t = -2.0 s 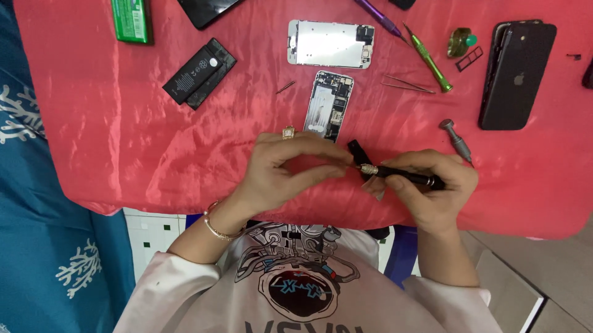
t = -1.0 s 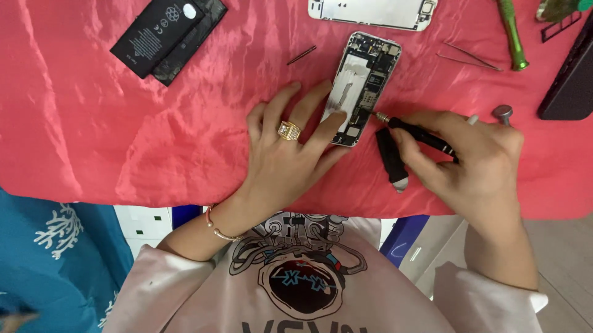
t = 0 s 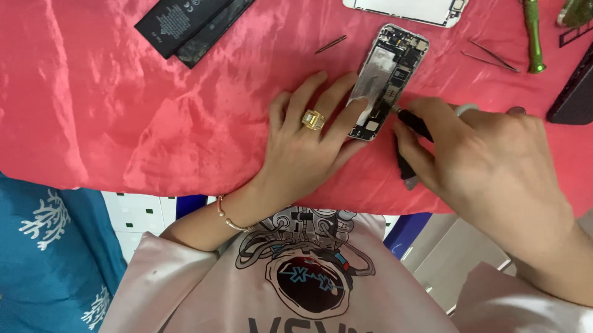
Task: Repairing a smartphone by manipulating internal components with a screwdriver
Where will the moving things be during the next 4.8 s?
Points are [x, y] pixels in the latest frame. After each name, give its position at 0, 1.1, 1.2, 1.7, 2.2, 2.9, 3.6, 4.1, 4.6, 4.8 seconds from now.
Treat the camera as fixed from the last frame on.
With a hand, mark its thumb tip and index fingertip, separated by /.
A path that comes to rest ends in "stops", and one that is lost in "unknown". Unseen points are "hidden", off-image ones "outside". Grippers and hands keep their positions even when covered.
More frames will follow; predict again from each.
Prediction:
black precision screwdriver: [417, 125] [412, 119] [410, 118] [410, 122] [412, 121] [413, 122] [468, 141] [482, 142] [456, 130] [450, 129]
left hand: [374, 135]/[360, 102] [367, 134]/[356, 104] [368, 134]/[357, 105] [366, 129]/[355, 107] [365, 127]/[354, 106] [366, 131]/[355, 106] [376, 137]/[369, 108] [409, 134]/[417, 107] [379, 144]/[370, 99] [370, 137]/[363, 100]
right hand: [402, 121]/[436, 125] [403, 117]/[441, 128] [403, 116]/[440, 127] [409, 121]/[426, 111] [404, 123]/[433, 120] [410, 124]/[428, 116] [446, 128]/[451, 131] [463, 136]/[465, 132] [434, 124]/[439, 115] [430, 123]/[434, 116]

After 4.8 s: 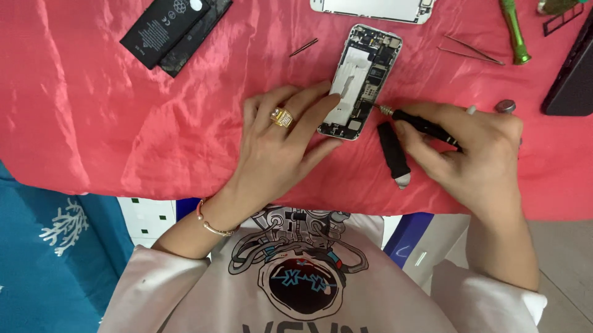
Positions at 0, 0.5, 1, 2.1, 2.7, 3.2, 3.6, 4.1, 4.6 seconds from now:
black precision screwdriver: [422, 125] [414, 124] [415, 129] [425, 152] [437, 195] [438, 206] [438, 204] [447, 211] [454, 215]
left hand: [345, 136]/[333, 100] [341, 134]/[329, 98] [337, 131]/[327, 102] [350, 127]/[352, 124] [364, 187]/[359, 174] [369, 199]/[365, 185] [369, 198]/[370, 188] [376, 202]/[376, 192] [377, 201]/[378, 191]
right hand: [402, 119]/[405, 112] [398, 119]/[399, 110] [395, 122]/[401, 119] [400, 143]/[409, 142] [412, 187]/[425, 172] [415, 200]/[427, 184] [422, 199]/[425, 182] [425, 208]/[432, 190] [435, 209]/[438, 194]

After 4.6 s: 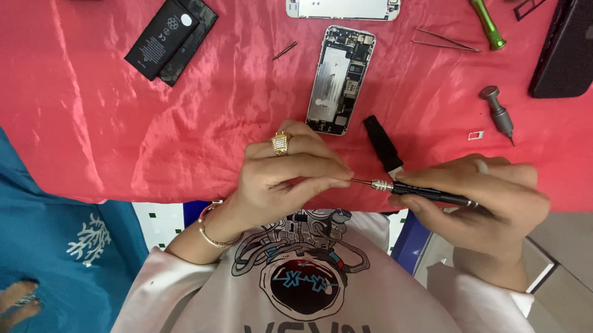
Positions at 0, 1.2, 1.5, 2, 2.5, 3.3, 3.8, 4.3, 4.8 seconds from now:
black precision screwdriver: [419, 191] [418, 188] [419, 187] [417, 182] [413, 151] [382, 112] [379, 113] [365, 116] [354, 113]
left hand: [346, 182]/[345, 172] [351, 175]/[345, 167] [350, 173]/[346, 168] [351, 166]/[342, 167] [333, 135]/[324, 118] [327, 121]/[318, 96] [329, 121]/[317, 97] [329, 124]/[318, 99] [316, 122]/[306, 101]
right hand: [401, 187]/[404, 173] [396, 188]/[404, 168] [397, 185]/[406, 167] [387, 189]/[404, 166] [388, 149]/[402, 141] [371, 104]/[378, 104] [370, 105]/[375, 106] [363, 112]/[375, 108] [344, 116]/[359, 107]

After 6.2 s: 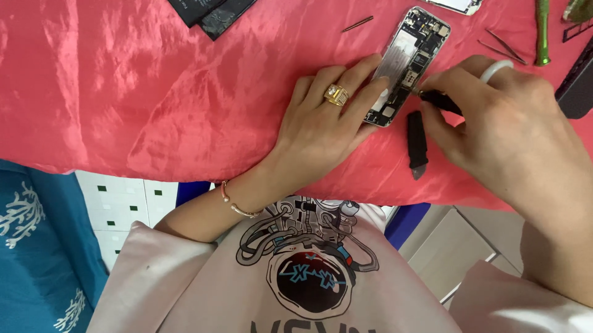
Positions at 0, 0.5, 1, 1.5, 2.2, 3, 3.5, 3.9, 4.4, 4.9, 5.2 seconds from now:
black precision screwdriver: [441, 101] [434, 103] [434, 103] [431, 105] [439, 103] [442, 102] [444, 103] [464, 106] [502, 116] [517, 110] [538, 84]
left hand: [374, 118]/[381, 83] [375, 119]/[379, 84] [374, 122]/[378, 86] [374, 121]/[380, 87] [372, 122]/[378, 88] [371, 123]/[378, 87] [372, 125]/[379, 87] [373, 126]/[384, 87] [397, 110]/[406, 94] [461, 92]/[461, 83] outside
right hand: [429, 99]/[432, 88] [431, 105]/[420, 89] [433, 105]/[427, 89] [432, 108]/[422, 93] [427, 94]/[473, 119] [422, 95]/[463, 110] [419, 99]/[440, 89] [436, 103]/[445, 98] [479, 105]/[482, 111] [496, 106]/[496, 105] [518, 73]/[521, 72]

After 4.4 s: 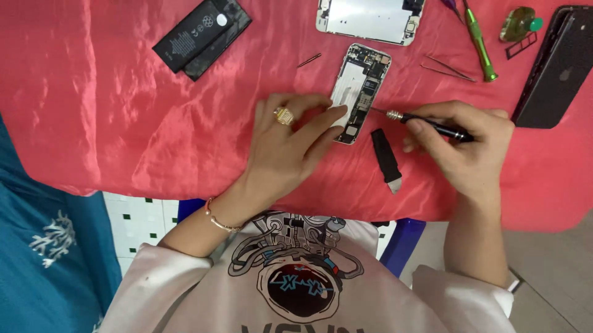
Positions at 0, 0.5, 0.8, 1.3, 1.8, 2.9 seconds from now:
black precision screwdriver: [429, 125] [441, 119] [463, 97] [468, 96] [450, 107] [423, 143]
left hand: [338, 124]/[341, 111] [380, 106]/[380, 99] [398, 31]/[392, 21] [399, 4]/outside [412, 115]/[445, 75] [406, 164]/[399, 134]
right hand: [408, 116]/[413, 122] [421, 116]/[423, 116] [444, 89]/[446, 88] [448, 91]/[453, 90] [434, 106]/[432, 91] [413, 144]/[409, 137]

